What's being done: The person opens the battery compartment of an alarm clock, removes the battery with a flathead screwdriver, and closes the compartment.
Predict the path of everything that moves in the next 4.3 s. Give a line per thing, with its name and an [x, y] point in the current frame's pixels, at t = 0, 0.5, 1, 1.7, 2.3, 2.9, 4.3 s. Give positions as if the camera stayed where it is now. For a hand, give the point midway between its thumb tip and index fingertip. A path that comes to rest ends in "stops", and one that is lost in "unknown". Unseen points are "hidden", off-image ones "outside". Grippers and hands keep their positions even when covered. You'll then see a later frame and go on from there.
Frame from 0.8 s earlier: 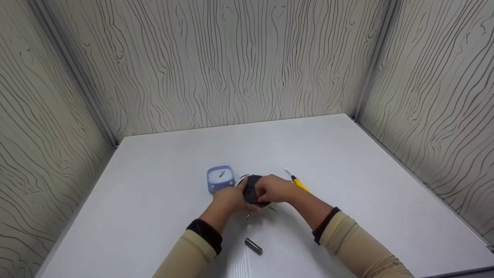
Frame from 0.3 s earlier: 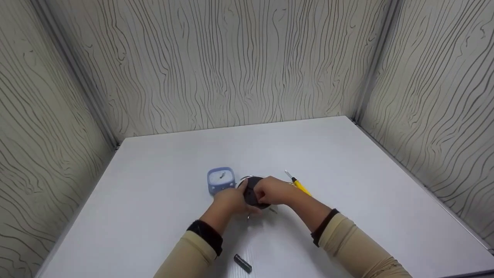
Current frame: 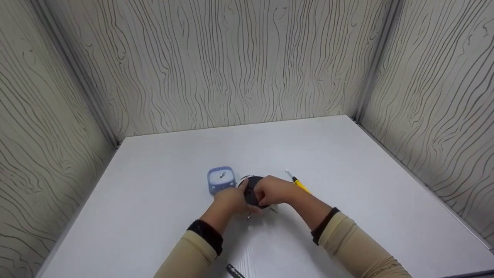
right hand: [266, 210] [266, 209] [268, 208] [265, 207] [267, 205] [256, 198] [249, 195]

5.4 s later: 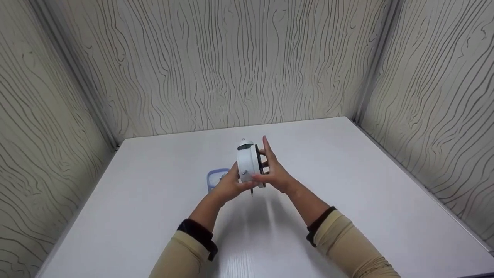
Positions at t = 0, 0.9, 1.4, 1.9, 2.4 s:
white twin-bell alarm clock: [249, 164] [250, 164] [253, 163] [256, 162] [259, 163]

